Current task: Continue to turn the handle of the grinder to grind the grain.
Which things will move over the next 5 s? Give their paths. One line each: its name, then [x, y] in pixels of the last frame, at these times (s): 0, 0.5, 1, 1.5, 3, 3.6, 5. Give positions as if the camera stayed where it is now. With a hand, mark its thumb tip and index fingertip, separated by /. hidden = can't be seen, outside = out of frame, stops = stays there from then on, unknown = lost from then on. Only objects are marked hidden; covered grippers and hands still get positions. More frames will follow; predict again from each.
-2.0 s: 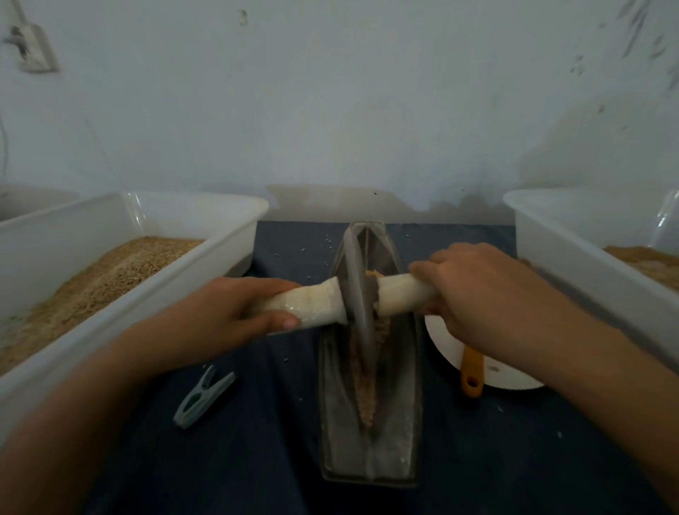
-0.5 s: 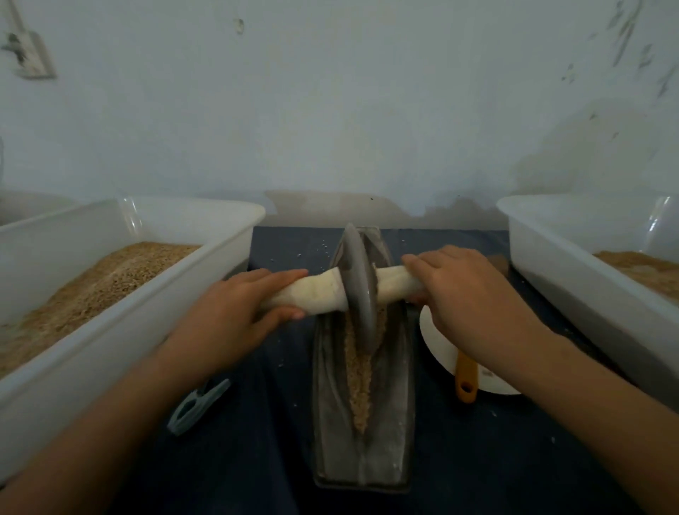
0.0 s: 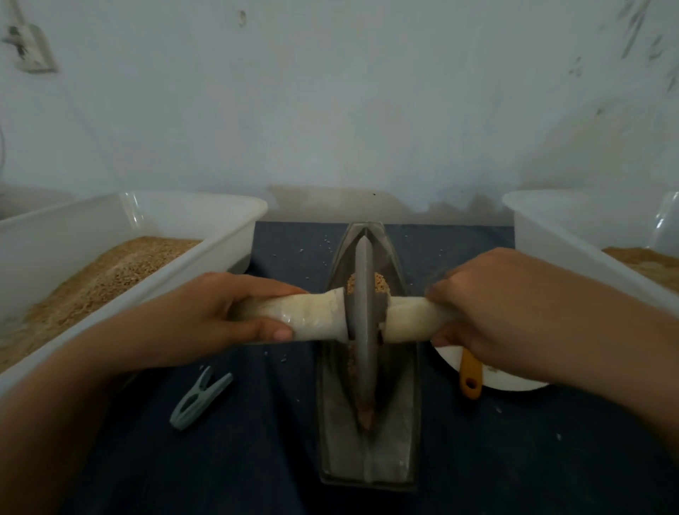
metal grinding wheel with white handles: [365, 317] [365, 307] [365, 287] [364, 297] [370, 281] [365, 298] [364, 309]
left hand: [294, 335]/[326, 287] [298, 328]/[321, 280] [307, 311]/[312, 278] [303, 319]/[309, 291] [308, 307]/[313, 269] [305, 321]/[315, 290] [293, 327]/[312, 301]
right hand: [405, 320]/[410, 300] [399, 308]/[403, 291] [404, 284]/[393, 247] [399, 292]/[384, 263] [408, 284]/[392, 245] [404, 298]/[386, 268] [401, 307]/[384, 283]

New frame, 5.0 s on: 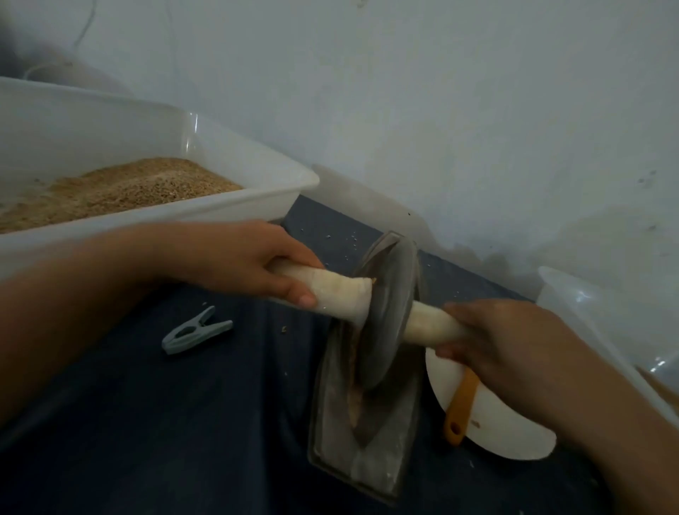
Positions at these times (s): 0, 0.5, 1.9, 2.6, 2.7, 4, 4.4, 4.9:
metal grinding wheel with white handles: [387, 313] [392, 337] [395, 338] [396, 334] [397, 339] [391, 335] [396, 293] [391, 319]
left hand: [319, 301]/[338, 286] [306, 311]/[337, 302] [314, 308]/[339, 299] [322, 312]/[347, 294] [322, 309]/[348, 293] [311, 312]/[339, 303] [333, 290]/[351, 255] [323, 309]/[340, 288]
right hand: [422, 327]/[412, 298] [427, 375]/[417, 322] [432, 375]/[423, 329] [429, 370]/[424, 325] [431, 375]/[426, 327] [424, 361]/[422, 325] [424, 304]/[427, 256] [425, 338]/[420, 315]

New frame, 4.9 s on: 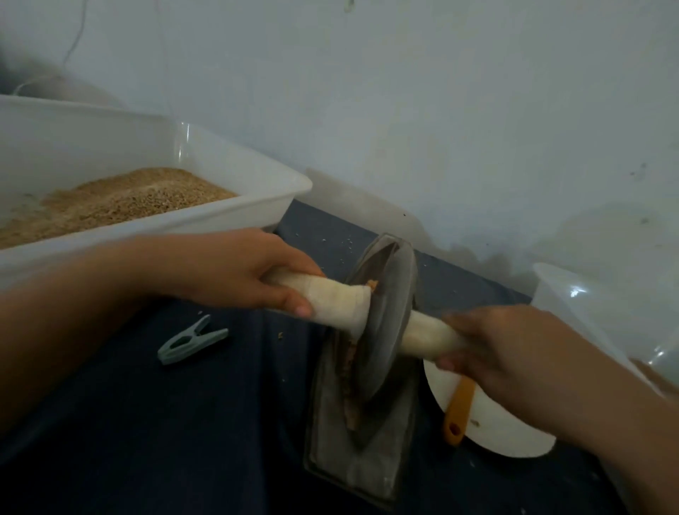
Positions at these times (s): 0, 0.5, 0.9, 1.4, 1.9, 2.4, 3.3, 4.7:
metal grinding wheel with white handles: [386, 321] [392, 332] [386, 290] [390, 324] [391, 333] [386, 296] [381, 334] [381, 334]
left hand: [317, 314]/[335, 292] [318, 322]/[343, 300] [324, 292]/[344, 254] [322, 324]/[357, 291] [318, 327]/[356, 286] [330, 306]/[353, 267] [306, 327]/[349, 294] [308, 319]/[343, 301]
right hand: [420, 339]/[415, 316] [427, 364]/[421, 333] [421, 303]/[422, 268] [423, 353]/[429, 345] [426, 366]/[441, 349] [419, 312]/[420, 285] [419, 365]/[432, 347] [418, 361]/[429, 342]

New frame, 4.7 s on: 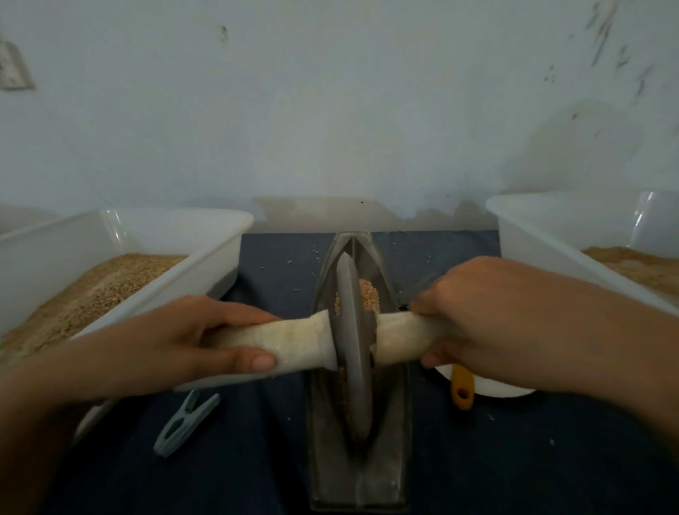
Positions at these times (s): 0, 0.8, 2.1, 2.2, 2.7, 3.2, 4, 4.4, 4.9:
metal grinding wheel with white handles: [353, 342] [348, 345] [350, 332] [347, 345] [351, 307] [351, 297] [350, 296] [348, 339] [354, 323]
left hand: [271, 363]/[306, 326] [266, 365]/[300, 329] [274, 365]/[304, 323] [263, 371]/[302, 327] [301, 335]/[310, 293] [302, 328]/[311, 284] [293, 324]/[305, 294] [270, 365]/[304, 323] [294, 350]/[312, 309]
right hand: [398, 351]/[406, 326] [396, 352]/[404, 327] [398, 332]/[397, 317] [399, 354]/[404, 332] [388, 307]/[382, 284] [387, 298]/[381, 273] [387, 296]/[376, 263] [397, 346]/[406, 328] [395, 329]/[398, 310]

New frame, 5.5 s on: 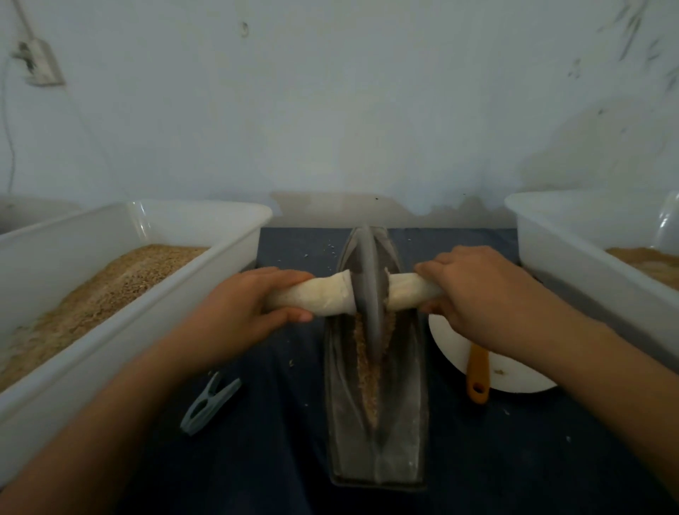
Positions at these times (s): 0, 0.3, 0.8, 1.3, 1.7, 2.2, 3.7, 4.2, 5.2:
metal grinding wheel with white handles: [370, 293] [366, 331] [367, 314] [367, 283] [364, 326] [367, 315] [368, 334] [368, 297] [372, 328]
left hand: [318, 318]/[328, 281] [295, 354]/[322, 324] [309, 334]/[324, 307] [317, 308]/[324, 274] [303, 346]/[325, 317] [308, 336]/[326, 309] [294, 353]/[325, 316] [316, 319]/[330, 280] [301, 352]/[332, 303]
right hand: [404, 297]/[400, 271] [414, 341]/[417, 321] [407, 315]/[404, 295] [404, 284]/[394, 252] [413, 336]/[416, 319] [408, 317]/[408, 302] [417, 346]/[429, 327] [404, 301]/[398, 276] [419, 346]/[430, 327]

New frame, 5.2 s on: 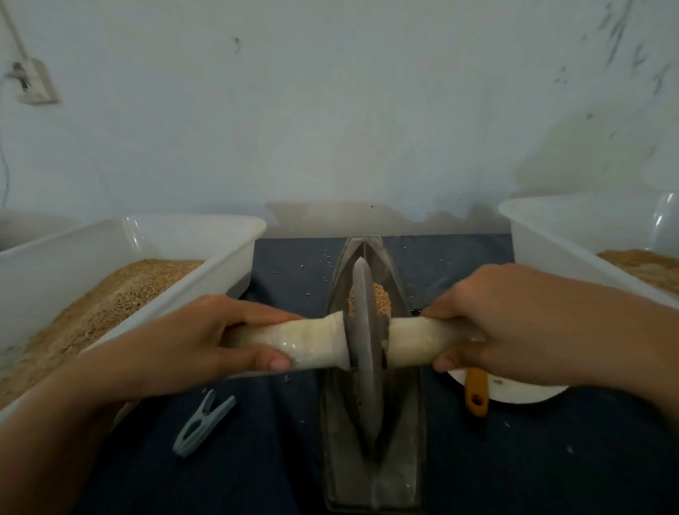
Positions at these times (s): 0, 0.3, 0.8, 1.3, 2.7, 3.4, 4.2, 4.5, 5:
metal grinding wheel with white handles: [366, 343] [365, 298] [361, 318] [363, 352] [366, 341] [363, 340] [363, 349] [364, 293] [363, 335]
left hand: [293, 371]/[324, 318] [312, 323]/[321, 274] [307, 343]/[328, 305] [291, 373]/[322, 325] [297, 367]/[324, 327] [296, 362]/[323, 324] [295, 370]/[322, 323] [313, 317]/[321, 266] [299, 359]/[327, 305]
right hand: [414, 359]/[425, 340] [399, 299]/[389, 268] [403, 315]/[399, 301] [415, 360]/[419, 331] [411, 347]/[414, 325] [404, 335]/[405, 315] [410, 351]/[418, 327] [399, 294]/[388, 258] [409, 338]/[413, 319]

